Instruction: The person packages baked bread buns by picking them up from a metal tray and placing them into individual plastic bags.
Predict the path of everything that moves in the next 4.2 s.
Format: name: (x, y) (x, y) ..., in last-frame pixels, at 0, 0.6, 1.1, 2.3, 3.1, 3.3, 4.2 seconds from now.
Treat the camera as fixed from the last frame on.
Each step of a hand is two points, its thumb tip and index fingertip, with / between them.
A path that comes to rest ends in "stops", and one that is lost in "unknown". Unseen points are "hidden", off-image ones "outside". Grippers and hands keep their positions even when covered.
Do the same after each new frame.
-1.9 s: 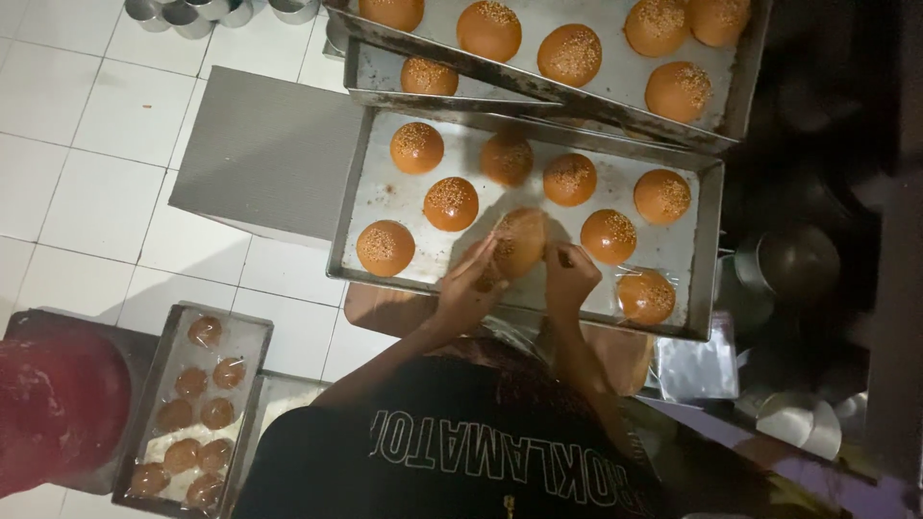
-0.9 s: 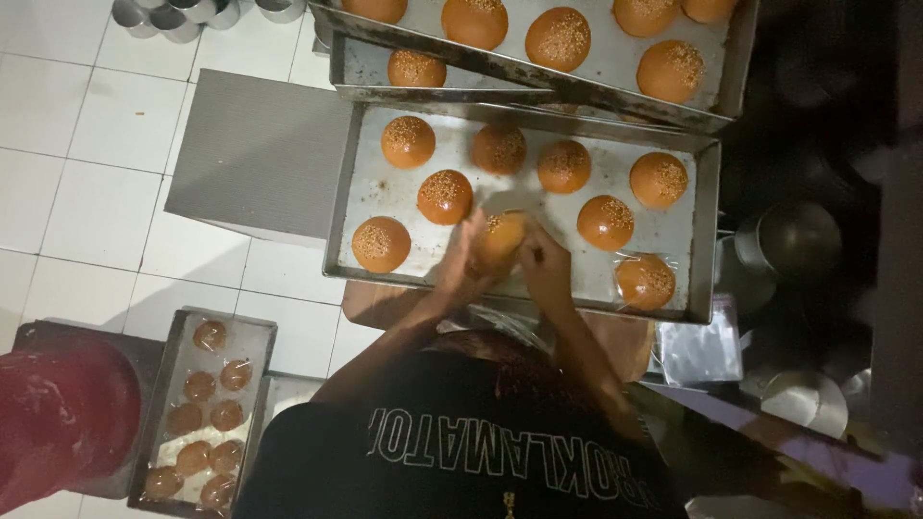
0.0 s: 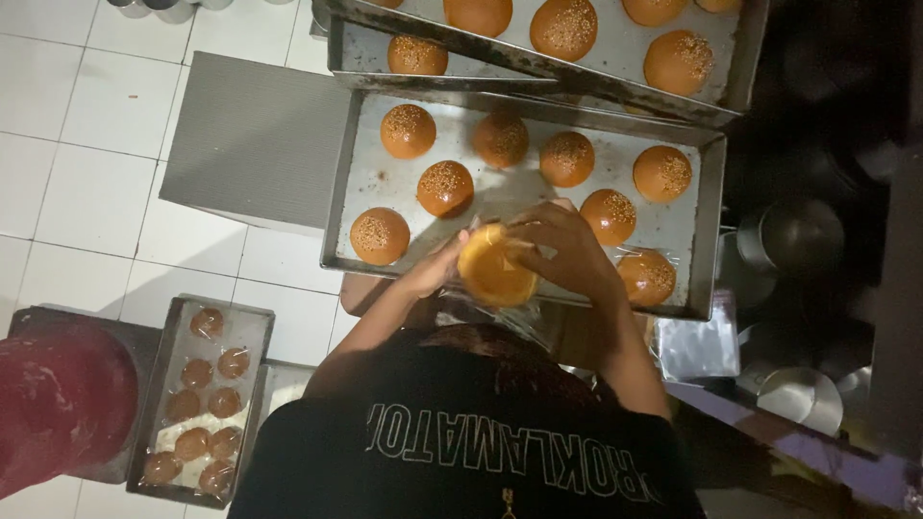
sesame bun: (498, 267) (494, 287) (481, 270) (486, 268) (462, 248) (465, 248) (503, 273)
clear plastic bag: (499, 272) (494, 287) (483, 257) (486, 261) (465, 236) (468, 236) (505, 270)
left hand: (462, 232)/(484, 225) (470, 247)/(490, 232) (458, 232)/(472, 216) (480, 245)/(490, 221) (415, 207)/(426, 180) (420, 203)/(429, 176) (473, 236)/(490, 229)
right hand: (512, 258)/(509, 235) (496, 268)/(490, 257) (499, 240)/(502, 221) (491, 228)/(501, 218) (729, 196)/(719, 202) (702, 213)/(697, 208) (551, 250)/(563, 253)

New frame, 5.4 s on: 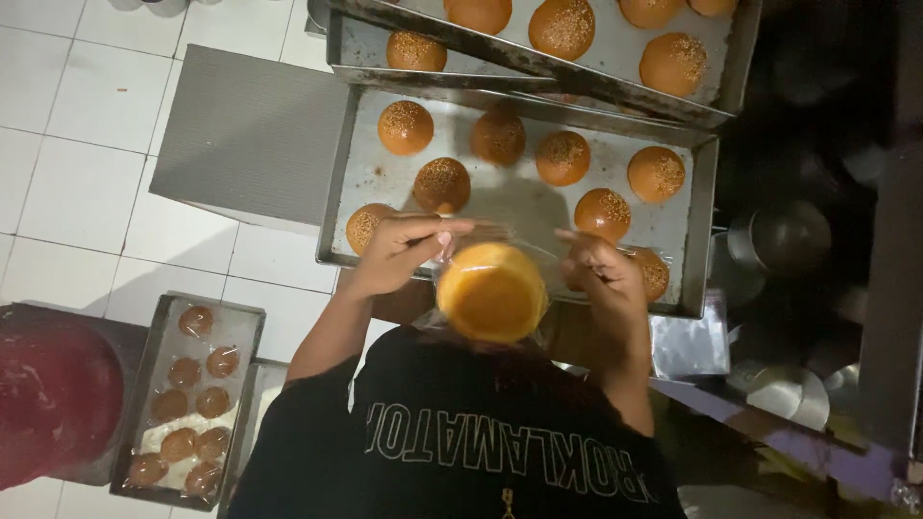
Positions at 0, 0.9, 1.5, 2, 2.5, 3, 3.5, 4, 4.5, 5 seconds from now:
sesame bun: (492, 293) (484, 307) (497, 294) (494, 275) (520, 225) (543, 215) (556, 236) (540, 260) (546, 248) (539, 242)
clear plastic bag: (493, 284) (486, 299) (499, 287) (498, 272) (520, 225) (544, 210) (555, 232) (539, 257) (546, 244) (539, 240)
left hand: (446, 239)/(464, 225) (431, 241)/(433, 253) (459, 240)/(433, 236) (467, 219)/(466, 210) (501, 276)/(509, 212) (493, 224)/(512, 184) (517, 214)/(520, 216) (516, 264)/(501, 228) (525, 273)/(531, 228) (474, 304)/(474, 287)
right hand: (569, 269)/(567, 251) (584, 271)/(577, 277) (557, 254)/(590, 268) (539, 254)/(561, 253) (509, 245)/(515, 250) (576, 244)/(576, 249) (570, 242)/(594, 217) (553, 259)/(561, 248) (561, 258)/(572, 259) (574, 331)/(584, 339)

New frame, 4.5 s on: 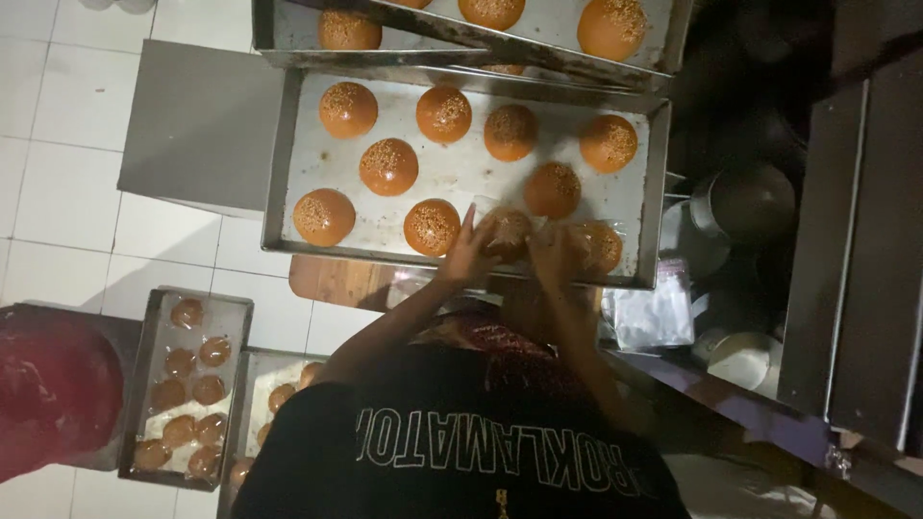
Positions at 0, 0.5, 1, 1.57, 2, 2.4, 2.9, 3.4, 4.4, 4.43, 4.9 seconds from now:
clear plastic bag: hidden hidden (449, 293) (449, 293) (451, 289) (524, 258) (462, 234) (463, 238) (418, 240) (420, 242) (437, 232)
left hand: (492, 261)/(494, 214) (440, 296)/(439, 279) (435, 294)/(439, 285) (429, 290)/(424, 270) (435, 289)/(430, 258) (438, 296)/(436, 259) (425, 233)/(440, 221) (413, 235)/(422, 216) (400, 229)/(389, 194) (401, 232)/(398, 200) (410, 232)/(418, 219)
right hand: (531, 241)/(543, 241) (549, 314)/(561, 321) (520, 308)/(538, 313) (496, 285)/(488, 291) (505, 277)/(500, 285) (538, 245)/(528, 249) (515, 214)/(503, 210) (495, 230)/(508, 217) (474, 240)/(460, 239) (473, 240)/(459, 240) (448, 232)/(478, 208)

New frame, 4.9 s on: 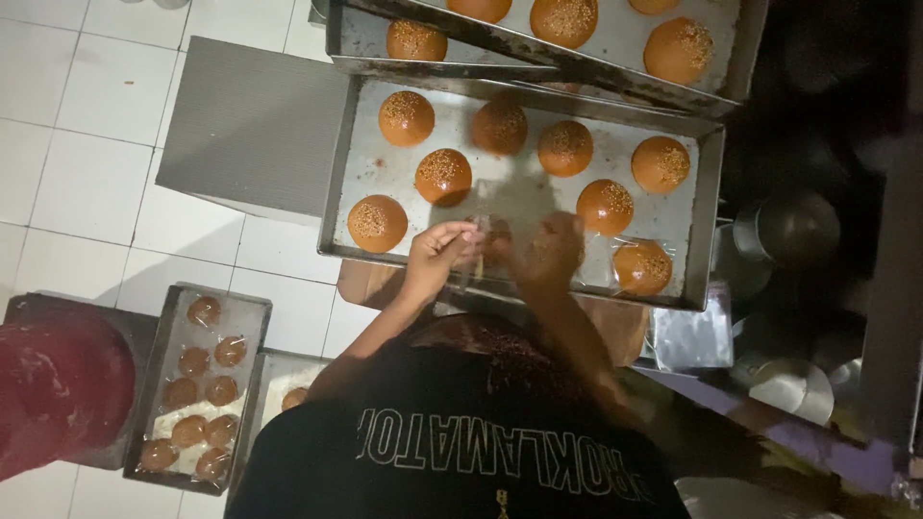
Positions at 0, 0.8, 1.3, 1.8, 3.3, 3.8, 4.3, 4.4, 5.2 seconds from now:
sesame bun: (490, 241) (490, 241) (469, 237) (467, 241) (470, 273) (482, 257) (473, 252) (481, 246) (491, 249)
clear plastic bag: (498, 242) (411, 218) (403, 236) (393, 213) (449, 225) (460, 223) (457, 214) (459, 213) (477, 199)
left hand: (470, 240)/(478, 229) (405, 241)/(398, 225) (383, 235)/(380, 215) (381, 226)/(390, 215) (451, 229)/(459, 223) (443, 240)/(450, 223) (450, 221)/(450, 225) (458, 223)/(453, 229) (473, 223)/(470, 224)
right hand: (505, 243)/(537, 222) (493, 212)/(492, 198) (483, 205)/(485, 205) (469, 216)/(471, 216) (527, 220)/(497, 207) (518, 254)/(495, 236) (498, 243)/(500, 228) (502, 238)/(508, 224) (499, 250)/(512, 222)

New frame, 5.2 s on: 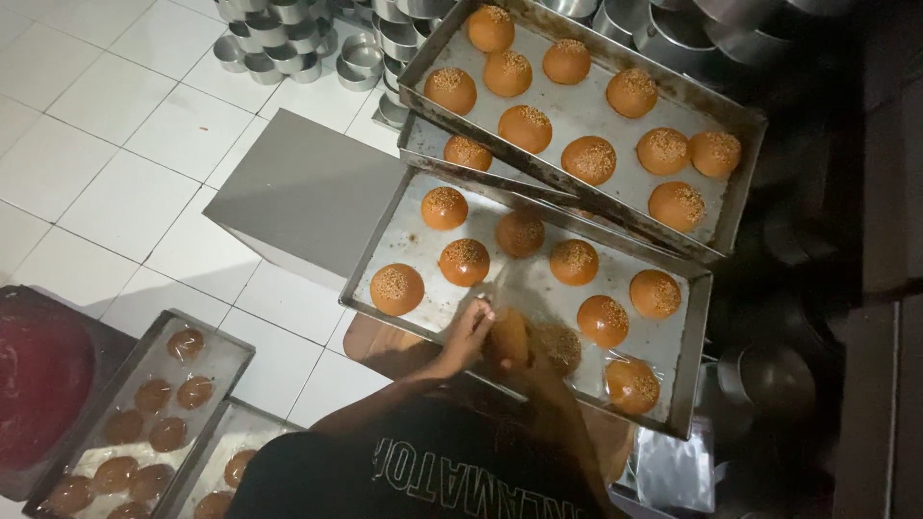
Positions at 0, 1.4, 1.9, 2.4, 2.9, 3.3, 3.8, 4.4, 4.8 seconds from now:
sesame bun: (506, 342) (513, 310) (526, 312) (514, 318) (502, 311) (494, 335) (512, 341) (498, 337) (502, 344)
clear plastic bag: (500, 296) (511, 273) (518, 279) (504, 305) (492, 294) (490, 313) (504, 317) (517, 319) (509, 324)
left hand: (492, 316)/(489, 316) (500, 304)/(499, 296) (508, 314)/(506, 312) (485, 299)/(492, 304) (483, 301)/(485, 306) (496, 332)/(493, 332) (479, 319)/(486, 311) (494, 354)/(492, 302) (493, 365)/(501, 307)
right hand: (507, 348)/(521, 325) (527, 299)/(534, 288) (524, 315)/(544, 298) (502, 331)/(513, 291) (507, 325)/(514, 302) (511, 338)/(507, 325) (521, 343)/(516, 323) (565, 331)/(571, 310) (543, 332)/(534, 320)

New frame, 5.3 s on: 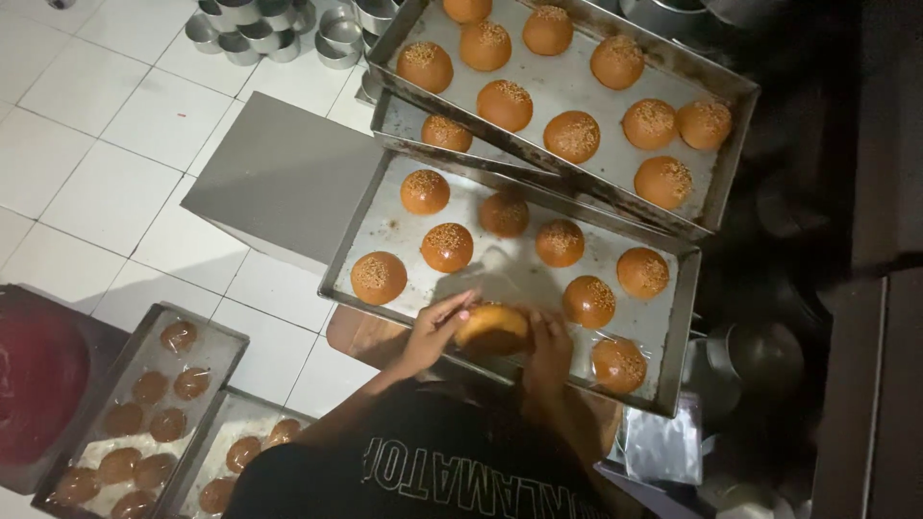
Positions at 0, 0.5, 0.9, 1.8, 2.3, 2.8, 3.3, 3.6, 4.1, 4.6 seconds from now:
sesame bun: (492, 330) (484, 329) hidden hidden hidden (471, 311) (487, 308) (486, 307) (475, 313) (477, 279)
clear plastic bag: (496, 324) (490, 325) hidden hidden hidden (484, 295) (494, 287) (490, 289) (477, 301) (482, 271)
left hand: (468, 318)/(472, 291) (463, 311)/(480, 306) (488, 322)/(498, 310) (492, 331)/(503, 313) (490, 341)/(503, 316) (447, 265)/(457, 246) (457, 257)/(467, 237) (452, 264)/(467, 252) (450, 272)/(462, 280) (447, 225)/(468, 227)
right hand: (534, 317)/(523, 312) (535, 325)/(536, 320) (499, 320)/(504, 306) (504, 322)/(511, 322) (507, 319)/(513, 317) (648, 286)/(646, 299) (532, 298)/(543, 294) (520, 288)/(528, 283) (528, 284)/(520, 279) (546, 261)/(542, 250)

